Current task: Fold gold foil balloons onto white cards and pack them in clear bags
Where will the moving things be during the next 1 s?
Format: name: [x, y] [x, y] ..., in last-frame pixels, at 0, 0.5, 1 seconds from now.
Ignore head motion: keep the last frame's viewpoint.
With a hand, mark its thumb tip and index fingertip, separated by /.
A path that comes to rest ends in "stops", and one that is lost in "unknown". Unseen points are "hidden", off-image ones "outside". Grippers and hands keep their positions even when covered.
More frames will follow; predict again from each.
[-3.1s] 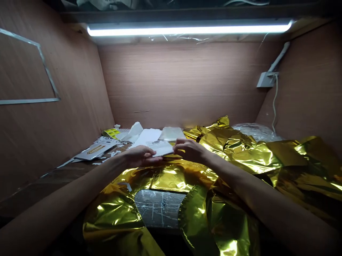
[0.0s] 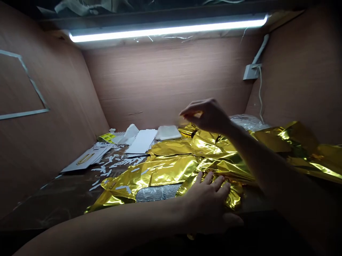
gold foil balloon: [214, 178] [213, 165] [216, 159]
gold foil balloon with rounded end: [195, 191] [210, 198] [198, 193]
left hand: [251, 229]/[235, 184] [215, 187]/[212, 173] [211, 169]/[205, 159]

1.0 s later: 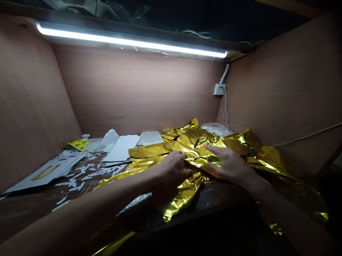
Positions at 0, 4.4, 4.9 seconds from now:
gold foil balloon: [195, 164] [165, 176] [163, 159]
gold foil balloon with rounded end: [181, 198] [175, 206] [175, 206]
left hand: [191, 173]/[186, 164] [132, 182]/[137, 182] unknown
right hand: [210, 166]/[206, 152] [196, 193]/[184, 180] [189, 155]/[188, 158]

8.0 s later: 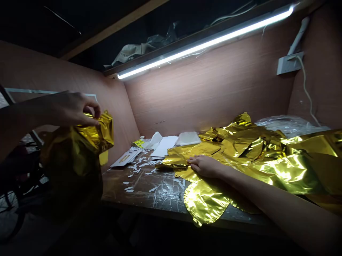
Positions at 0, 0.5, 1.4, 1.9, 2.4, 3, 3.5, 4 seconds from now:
large gold foil balloon: [77, 153] [181, 71] [283, 133] [286, 153] [290, 175] stops
gold foil balloon: [179, 161] [178, 160] [185, 161] [188, 168] [182, 164] [179, 162] [182, 164] [180, 161]
left hand: [107, 110]/[96, 116] [161, 93]/[161, 91] [235, 127]/[231, 119] unknown

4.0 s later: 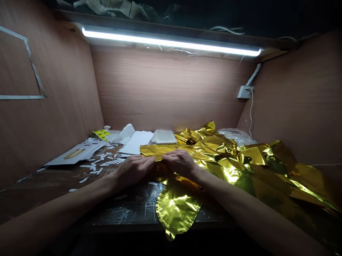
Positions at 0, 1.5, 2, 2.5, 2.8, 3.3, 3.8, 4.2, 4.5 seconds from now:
gold foil balloon: [159, 162] [156, 157] [154, 159] [161, 166] [170, 160] [165, 169] stops
left hand: [151, 165]/[152, 169] [141, 161]/[143, 144] [151, 165]/[155, 161] unknown

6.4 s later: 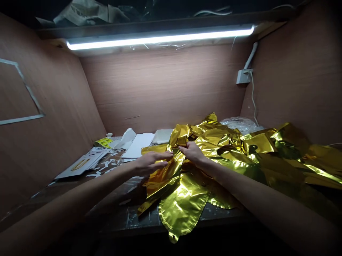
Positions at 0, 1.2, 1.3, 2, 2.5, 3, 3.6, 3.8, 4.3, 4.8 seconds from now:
gold foil balloon: [168, 169] [155, 181] [155, 181] [156, 180] [157, 180] [157, 179] [155, 179] [155, 176] [163, 174] [166, 174]
left hand: [166, 166]/[175, 157] [131, 202]/[140, 210] [131, 210]/[142, 214] [143, 206]/[160, 193] [143, 204]/[161, 193] [143, 206]/[162, 194] [135, 202]/[150, 190] [143, 192]/[147, 183] [164, 166]/[150, 172] [166, 170]/[161, 165]
right hand: [178, 147]/[176, 149] [172, 164]/[167, 165] [172, 164]/[169, 166] [169, 169]/[171, 174] [164, 162]/[160, 171] [171, 168]/[164, 168] [174, 173]/[157, 166] [172, 173]/[157, 166] [171, 168]/[160, 163] [171, 167]/[163, 163]

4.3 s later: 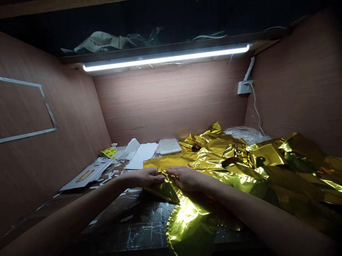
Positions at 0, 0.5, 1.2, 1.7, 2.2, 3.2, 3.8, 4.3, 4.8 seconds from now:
gold foil balloon: [167, 187] [171, 186] [172, 187] [174, 189] [171, 188] [168, 184] [167, 186] [168, 186] [163, 188]
left hand: [168, 179]/[153, 184] [170, 183]/[165, 177] [170, 182]/[173, 184] [164, 187]/[174, 189] [164, 188]/[166, 194] [161, 182]/[165, 177] [159, 183]/[160, 191] [169, 188]/[159, 193] [154, 177]/[151, 184]
right hand: [175, 180]/[164, 174] [175, 179]/[167, 174] [174, 177]/[167, 168] [174, 179]/[175, 180] [171, 177]/[164, 177] [176, 188]/[161, 177] [174, 190]/[171, 193] [186, 191]/[169, 195] [171, 190]/[164, 196]

